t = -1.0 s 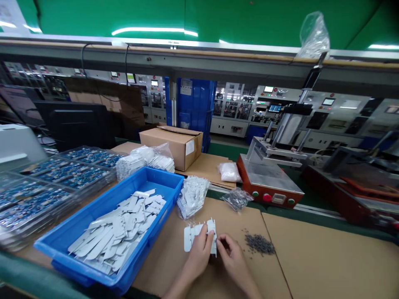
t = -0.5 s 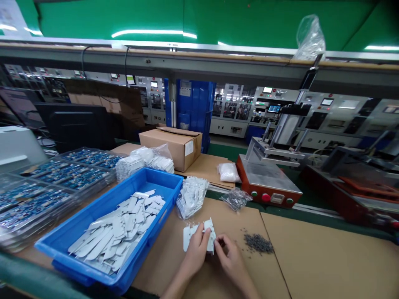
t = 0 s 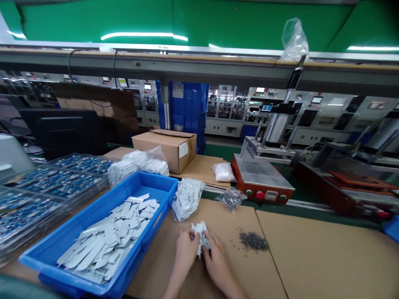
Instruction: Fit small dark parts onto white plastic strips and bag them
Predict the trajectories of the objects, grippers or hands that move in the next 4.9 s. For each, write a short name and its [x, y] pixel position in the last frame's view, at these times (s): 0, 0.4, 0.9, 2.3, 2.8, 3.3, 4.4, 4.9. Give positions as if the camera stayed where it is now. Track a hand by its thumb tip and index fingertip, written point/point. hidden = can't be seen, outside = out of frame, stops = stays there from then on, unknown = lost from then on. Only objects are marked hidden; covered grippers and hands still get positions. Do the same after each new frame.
bunch of white plastic strips: [200, 236] [201, 236] [194, 246] hidden hidden hidden hidden hidden
left hand: [196, 233]/[196, 237] [201, 228]/[197, 224] [194, 228]/[192, 230] unknown
right hand: [207, 246]/[204, 232] [207, 245]/[207, 229] [210, 249]/[211, 233] [211, 243]/[207, 244] [211, 243]/[207, 245] [212, 243]/[208, 246] [211, 252]/[206, 247] [215, 245]/[215, 232]

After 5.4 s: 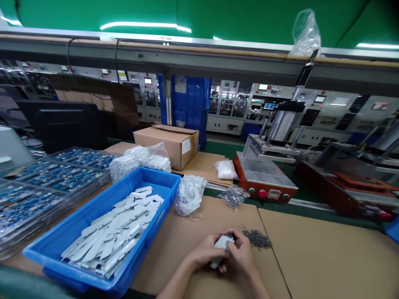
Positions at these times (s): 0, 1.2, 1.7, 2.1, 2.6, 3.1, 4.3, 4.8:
bunch of white plastic strips: [221, 248] [210, 228] [212, 230] [211, 228] [213, 232] [211, 231] [207, 224] [205, 221]
left hand: [227, 254]/[231, 246] [219, 232]/[214, 226] [222, 231]/[217, 229] [221, 233]/[216, 230] [218, 227]/[216, 226] [219, 228]/[216, 227] [213, 228]/[211, 226] [214, 225]/[211, 226]
right hand: [228, 241]/[224, 235] [232, 231]/[233, 230] [222, 236]/[223, 233] [224, 235]/[222, 232] [226, 233]/[223, 234] [224, 233]/[223, 233] [236, 229]/[235, 228] [234, 226]/[234, 227]

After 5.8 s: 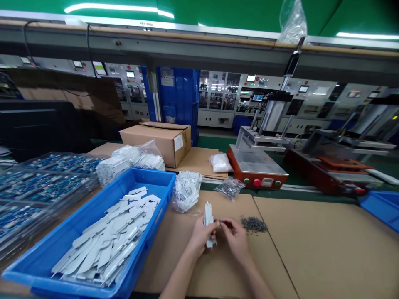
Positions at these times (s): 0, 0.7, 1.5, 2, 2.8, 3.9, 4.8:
left hand: [220, 222]/[213, 220] [214, 216]/[211, 215] [218, 219]/[216, 220] [217, 218]/[214, 219] [213, 219]/[210, 220] [219, 219]/[215, 226] [220, 222]/[218, 227]

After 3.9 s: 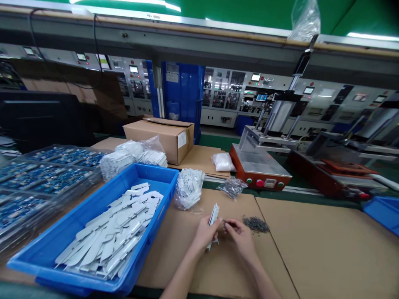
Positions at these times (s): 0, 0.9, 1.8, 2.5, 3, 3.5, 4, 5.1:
bunch of white plastic strips: [214, 219] [214, 220] [215, 217] [215, 216] [208, 213] [209, 213] [215, 217] [212, 219]
left hand: [223, 218]/[218, 225] [223, 221]/[221, 225] [221, 219]/[220, 221] [220, 218]/[220, 221] [211, 217]/[209, 218] [215, 214]/[212, 220] [221, 219]/[221, 227] [217, 213]/[217, 214]
right hand: [227, 225]/[225, 222] [229, 225]/[228, 221] [225, 227]/[225, 226] [226, 228]/[224, 230] [248, 232]/[249, 232] [239, 231]/[238, 232] [226, 227]/[227, 226] [228, 223]/[226, 221]

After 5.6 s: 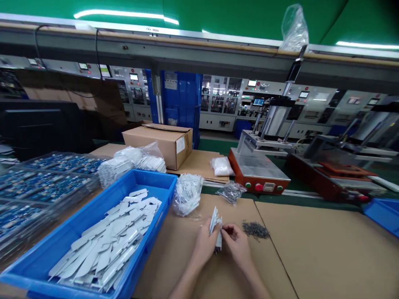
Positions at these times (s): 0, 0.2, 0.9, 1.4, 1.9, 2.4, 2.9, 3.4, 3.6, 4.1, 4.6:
bunch of white plastic strips: [214, 223] [213, 222] [209, 221] [209, 220] [209, 220] [217, 224] [215, 223] [219, 225] [218, 224] [216, 222] [204, 218]
left hand: [220, 224]/[220, 227] [217, 222]/[218, 223] [212, 223]/[211, 226] [210, 224]/[210, 229] [215, 222]/[213, 228] [225, 229]/[225, 234] [219, 223]/[222, 224] [224, 228]/[226, 229] [223, 226]/[224, 228] [220, 225]/[220, 229] [208, 221]/[207, 222]
right hand: [223, 231]/[223, 230] [224, 230]/[222, 230] [237, 226]/[235, 228] [244, 235]/[245, 238] [238, 228]/[238, 231] [228, 230]/[226, 229] [228, 229]/[226, 228] [228, 229]/[228, 227] [229, 228]/[227, 227] [227, 231]/[226, 235] [243, 223]/[243, 222]

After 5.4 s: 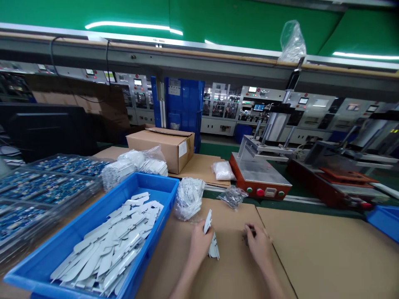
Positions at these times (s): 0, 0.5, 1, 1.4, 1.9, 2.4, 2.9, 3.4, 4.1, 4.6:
bunch of white plastic strips: [208, 223] [208, 223] [207, 222] [207, 223] [215, 226] [215, 223] [217, 226] [216, 226] [215, 226] [209, 224]
left hand: [212, 228]/[212, 230] [217, 224]/[212, 231] [215, 224]/[211, 231] [216, 224]/[211, 231] [224, 231]/[223, 232] [221, 230]/[223, 229] [224, 231]/[223, 227] [224, 231]/[223, 227] [222, 230]/[222, 227] [215, 229]/[214, 232]
right hand: [247, 228]/[247, 227] [237, 229]/[234, 225] [231, 239]/[227, 234] [234, 237]/[231, 238] [229, 231]/[227, 237] [231, 234]/[227, 233] [229, 232]/[228, 232] [229, 231]/[228, 232] [228, 234]/[227, 237] [227, 241]/[226, 243]

